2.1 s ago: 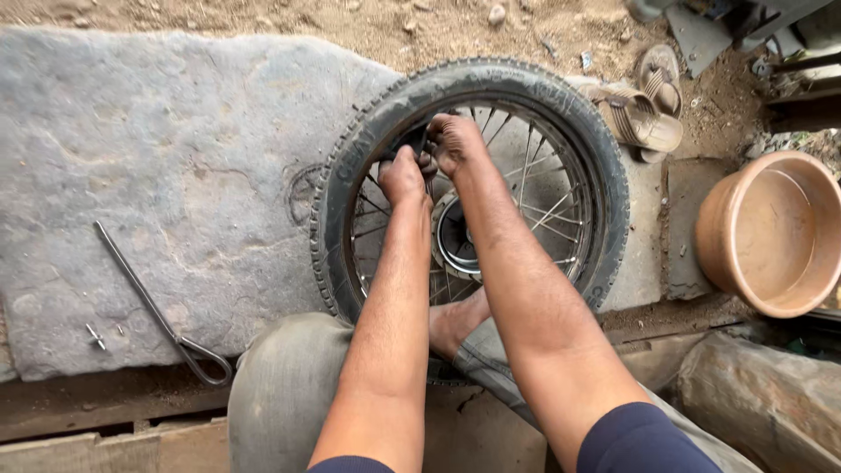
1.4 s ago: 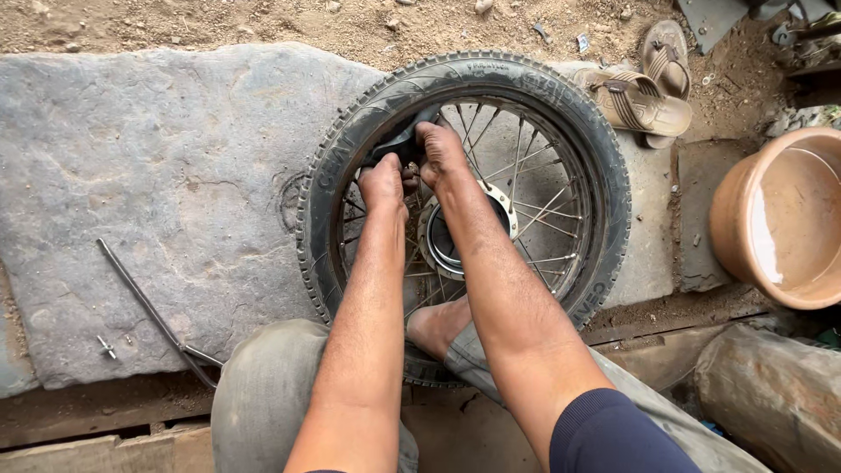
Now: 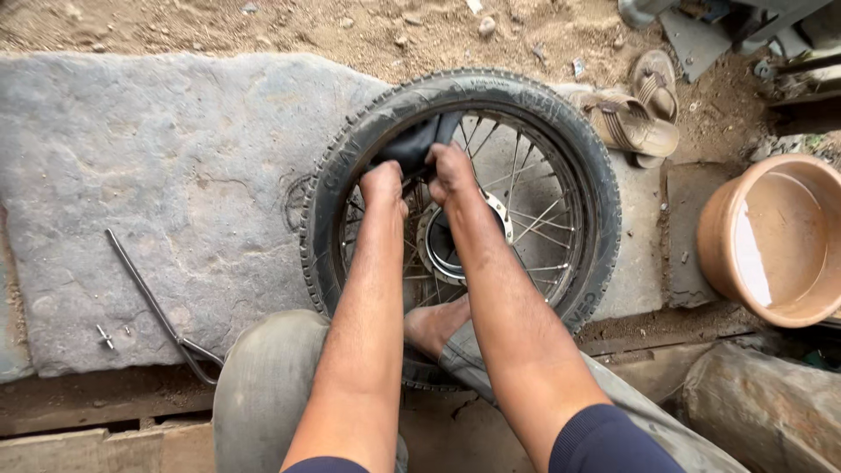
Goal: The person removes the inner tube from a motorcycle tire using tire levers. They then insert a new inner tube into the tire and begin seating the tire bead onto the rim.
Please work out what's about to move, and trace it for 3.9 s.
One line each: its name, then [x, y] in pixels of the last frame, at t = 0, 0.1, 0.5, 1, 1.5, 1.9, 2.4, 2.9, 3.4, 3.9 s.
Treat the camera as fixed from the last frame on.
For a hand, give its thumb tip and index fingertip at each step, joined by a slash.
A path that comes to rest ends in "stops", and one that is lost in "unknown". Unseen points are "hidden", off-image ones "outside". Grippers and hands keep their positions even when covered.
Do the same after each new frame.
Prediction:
spoked motorcycle wheel with tire: [461, 229] [461, 229] [461, 229] [461, 229] [470, 234] [465, 235] [470, 228] [488, 229] [504, 236] [498, 257]
black rubber inner tube: [417, 145] [418, 144] [426, 139] [428, 142] [426, 154] [449, 206] [469, 183] [485, 184] [521, 243] [521, 236]
left hand: [396, 170]/[395, 167] [400, 172]/[399, 171] [409, 167]/[404, 165] [412, 170]/[400, 165] [407, 138]/[343, 102] [414, 133]/[348, 100] [407, 156]/[366, 105] [403, 149]/[378, 104] [429, 138]/[405, 109] [418, 175]/[408, 104]
right hand: [427, 155]/[429, 138] [432, 162]/[434, 143] [443, 146]/[440, 140] [444, 106]/[431, 106] [439, 124]/[427, 120] [459, 202]/[453, 190] [538, 162]/[515, 173] [549, 128]/[547, 135] [588, 256]/[586, 257] [585, 307]/[583, 286]

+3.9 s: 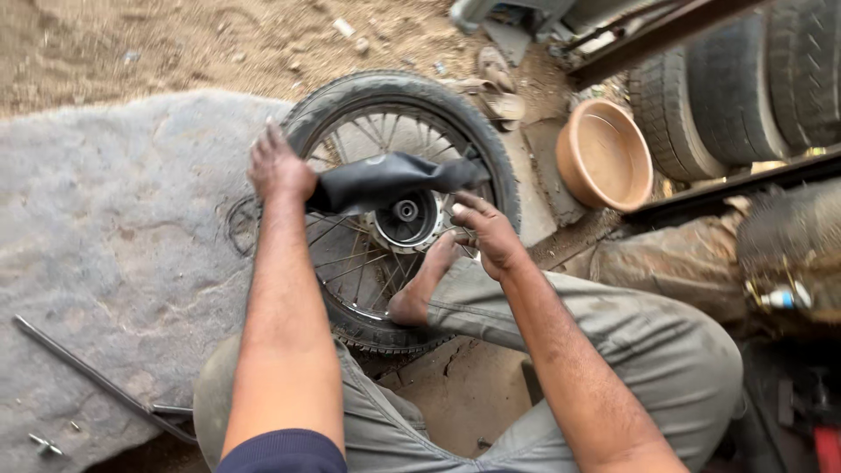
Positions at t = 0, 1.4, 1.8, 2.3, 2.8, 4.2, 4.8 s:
spoked motorcycle wheel with tire: [392, 213] [386, 200] [391, 210] [370, 217] [361, 221] [365, 214] [352, 206]
black rubber inner tube: [392, 179] [390, 163] [383, 195] [344, 234] [357, 231] [352, 225] [382, 219]
left hand: [297, 172]/[261, 119] [351, 213]/[299, 177] [360, 254]/[334, 249] [343, 251]/[319, 221] [335, 249]/[315, 218] [327, 221]/[316, 208] [379, 258]/[309, 212]
right hand: [459, 208]/[455, 198] [456, 261]/[457, 270] [486, 232]/[514, 234] [398, 243]/[389, 250] [414, 203]/[418, 215] [330, 188]/[332, 179] [373, 222]/[387, 214]

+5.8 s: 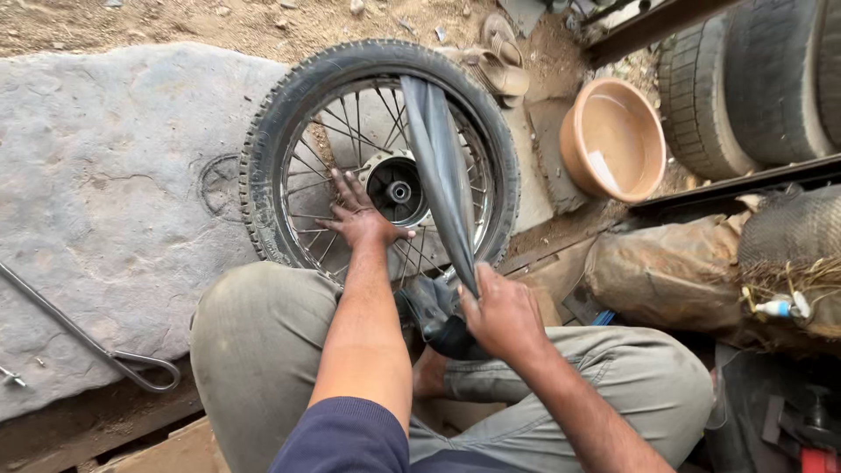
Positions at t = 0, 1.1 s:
black rubber inner tube: [453, 236] [390, 217]
left hand: [414, 233]/[343, 170] [362, 215]/[348, 206]
right hand: [462, 284]/[480, 278] [476, 198]/[482, 205]

